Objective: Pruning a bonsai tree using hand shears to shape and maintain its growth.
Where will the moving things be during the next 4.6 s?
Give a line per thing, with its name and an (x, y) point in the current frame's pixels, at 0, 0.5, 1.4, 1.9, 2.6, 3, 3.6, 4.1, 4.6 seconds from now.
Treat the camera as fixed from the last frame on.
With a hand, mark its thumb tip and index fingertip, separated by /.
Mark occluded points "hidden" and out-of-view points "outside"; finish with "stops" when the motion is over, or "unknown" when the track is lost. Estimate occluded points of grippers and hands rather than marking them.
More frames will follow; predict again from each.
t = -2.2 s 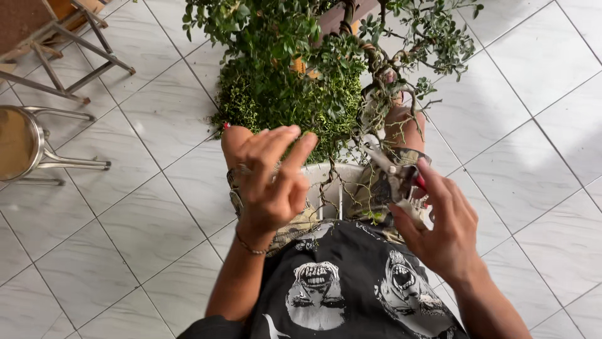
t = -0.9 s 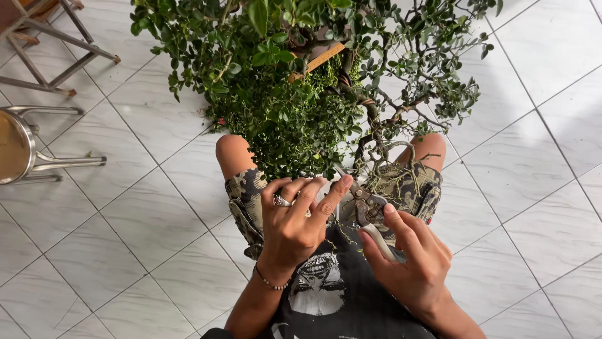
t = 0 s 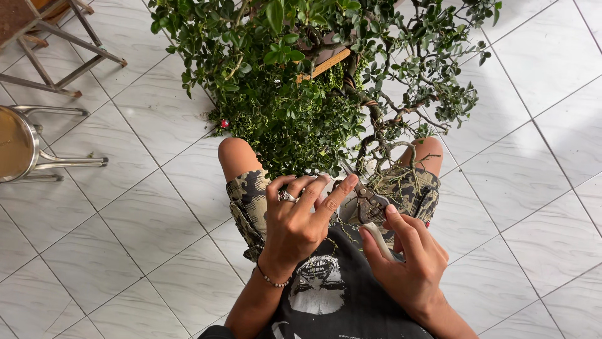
pruning shears with red and white handles: (371, 204) (368, 199) (373, 202) (371, 202) (378, 208) (374, 208) (370, 207) (372, 211) (375, 216)
right hand: (366, 226)/(389, 210) (364, 221)/(385, 204) (369, 221)/(393, 204) (367, 220)/(390, 203) (374, 226)/(397, 212) (372, 225)/(395, 212) (370, 222)/(390, 212) (366, 230)/(391, 217) (366, 235)/(394, 223)

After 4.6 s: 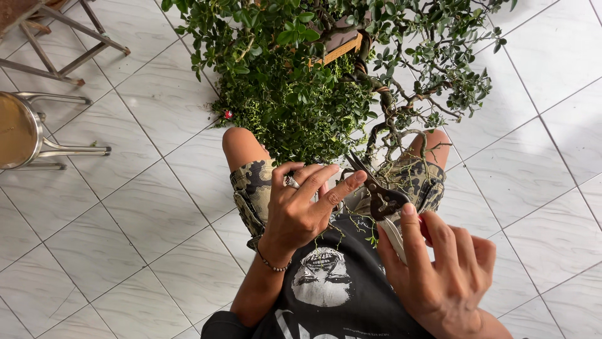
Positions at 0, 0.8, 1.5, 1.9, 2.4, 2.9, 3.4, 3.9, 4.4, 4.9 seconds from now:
pruning shears with red and white handles: (386, 202) (378, 193) (379, 194) (379, 195) (369, 199) (372, 211) (367, 205) (364, 201) (368, 199) (368, 197)
left hand: (324, 176)/(363, 174) (324, 178)/(359, 170) (326, 173)/(370, 166) (329, 173)/(372, 167) (315, 173)/(364, 163) (321, 185)/(363, 178) (329, 191)/(353, 169) (320, 187)/(348, 164) (325, 186)/(350, 163) (327, 185)/(352, 161)
right hand: (377, 221)/(406, 209) (373, 213)/(397, 200) (373, 217)/(396, 202) (372, 217)/(395, 203) (389, 212)/(386, 226) (394, 221)/(384, 235) (390, 215)/(369, 225) (385, 208)/(390, 225) (392, 206)/(368, 217) (392, 205)/(380, 219)

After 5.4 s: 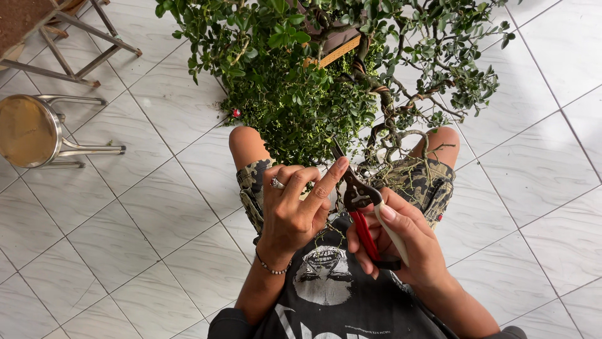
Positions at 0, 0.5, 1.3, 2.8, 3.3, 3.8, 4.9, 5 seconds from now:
pruning shears with red and white handles: (360, 196) (356, 197) (363, 209) (354, 198) (351, 193) (370, 207) (366, 210) (367, 210)
left hand: (318, 185)/(343, 160) (315, 184)/(339, 160) (320, 191)/(349, 173) (317, 186)/(339, 163) (315, 184)/(335, 157) (326, 190)/(356, 175) (319, 196)/(348, 178) (320, 195)/(349, 179)
right hand: (380, 209)/(369, 221) (371, 212)/(369, 225) (379, 226)/(366, 233) (363, 214)/(360, 222) (358, 207)/(369, 221) (392, 219)/(381, 230) stops

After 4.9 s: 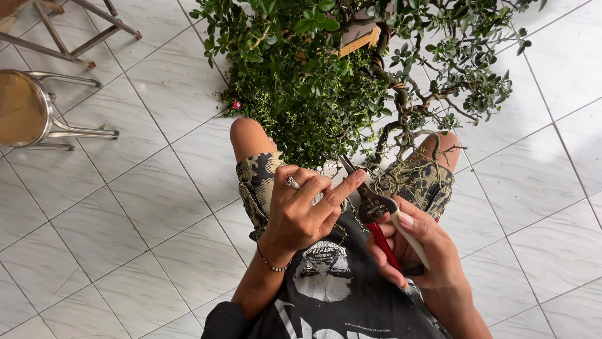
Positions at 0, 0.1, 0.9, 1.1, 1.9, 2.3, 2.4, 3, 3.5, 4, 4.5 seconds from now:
pruning shears with red and white handles: (375, 206) (376, 206) (375, 203) (373, 200) (358, 208) (357, 207) (358, 209) (409, 195) (385, 190) (376, 190) (403, 205)
left hand: (329, 189)/(360, 173) (330, 188)/(361, 173) (329, 186)/(360, 170) (328, 185)/(357, 168) (323, 194)/(348, 172) (318, 191)/(344, 170) (318, 192)/(346, 172) (320, 154)/(317, 142) (328, 148)/(328, 140) (329, 146)/(327, 140) (316, 150)/(315, 143)
right hand: (398, 216)/(386, 228) (398, 215)/(386, 228) (398, 211)/(386, 224) (397, 208)/(384, 222) (363, 231)/(368, 240) (359, 228)/(362, 232) (360, 230)/(364, 229) (410, 228)/(429, 185) (381, 215)/(398, 178) (375, 213)/(388, 179) (409, 233)/(394, 197)

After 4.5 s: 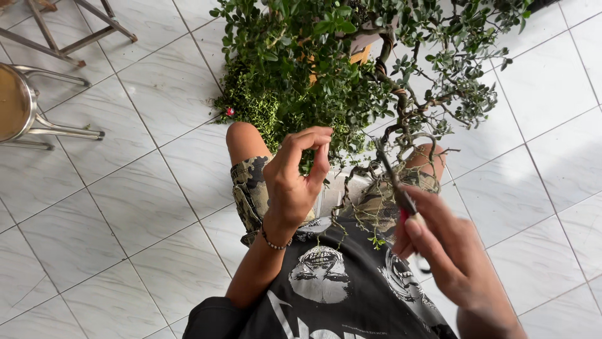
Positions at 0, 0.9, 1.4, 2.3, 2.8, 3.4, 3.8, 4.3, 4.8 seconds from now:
pruning shears with red and white handles: (404, 199) (368, 203) (368, 202) (366, 202) (370, 207) (358, 206) (358, 203) (370, 212) (383, 203)
left hand: (325, 143)/(324, 137) (344, 143)/(347, 137) (343, 144)/(347, 139) (344, 147)/(347, 140) (326, 143)/(332, 138) (310, 148)/(317, 146) (328, 149)/(331, 137) (337, 149)/(339, 143) (337, 151)/(340, 150)
right hand: (410, 224)/(395, 192) (381, 217)/(358, 220) (380, 217)/(366, 229) (378, 217)/(362, 224) (383, 223)/(360, 224) (371, 221)/(351, 227) (368, 220)/(351, 225) (382, 231)/(358, 218) (397, 222)/(368, 205)

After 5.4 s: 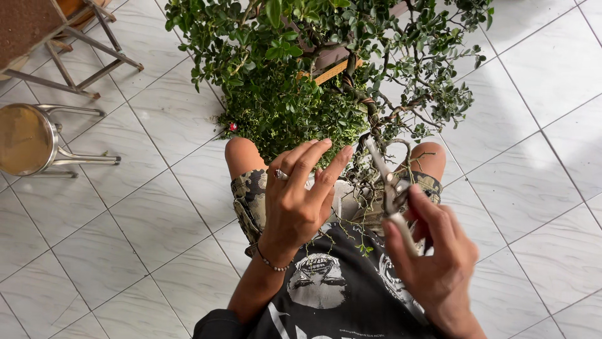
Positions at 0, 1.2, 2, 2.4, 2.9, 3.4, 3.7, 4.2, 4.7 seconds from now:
pruning shears with red and white handles: (395, 196) (376, 175) (374, 178) (373, 176) stops
left hand: (328, 170)/(348, 148) (316, 171)/(361, 150) stops
right hand: (386, 222)/(415, 188) (367, 199)/(393, 171) (369, 198)/(393, 174) (369, 193)/(390, 171) (368, 192)/(385, 171) (364, 189)/(388, 164) (366, 193)/(388, 169) (365, 197)/(391, 166) (367, 198)/(387, 171)

